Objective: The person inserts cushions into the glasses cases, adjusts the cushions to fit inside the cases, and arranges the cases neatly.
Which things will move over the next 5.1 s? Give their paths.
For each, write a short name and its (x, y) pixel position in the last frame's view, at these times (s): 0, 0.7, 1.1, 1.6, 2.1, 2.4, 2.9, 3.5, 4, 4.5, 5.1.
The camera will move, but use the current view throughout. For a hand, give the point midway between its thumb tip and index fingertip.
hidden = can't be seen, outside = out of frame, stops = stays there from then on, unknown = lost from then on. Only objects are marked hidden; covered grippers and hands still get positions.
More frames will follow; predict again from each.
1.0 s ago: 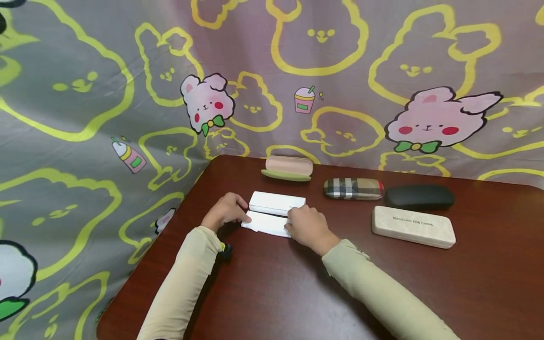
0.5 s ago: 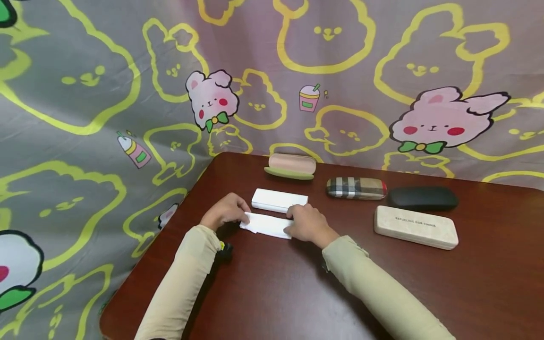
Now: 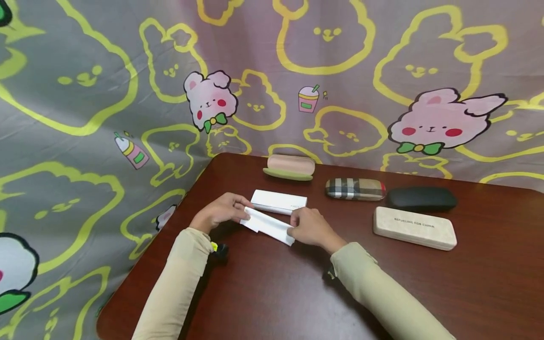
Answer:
folded white cloth cushion: (269, 226) (282, 193) (287, 175) (287, 164) (287, 170) (286, 177) (286, 179) stops
left hand: (250, 214) (260, 185) (266, 170) (267, 159) (267, 164) (268, 171) (268, 174) (268, 178) stops
right hand: (292, 230) (301, 191) (306, 172) (307, 162) (305, 166) (305, 172) (306, 174) (307, 177) (311, 177) (308, 178) (307, 181)

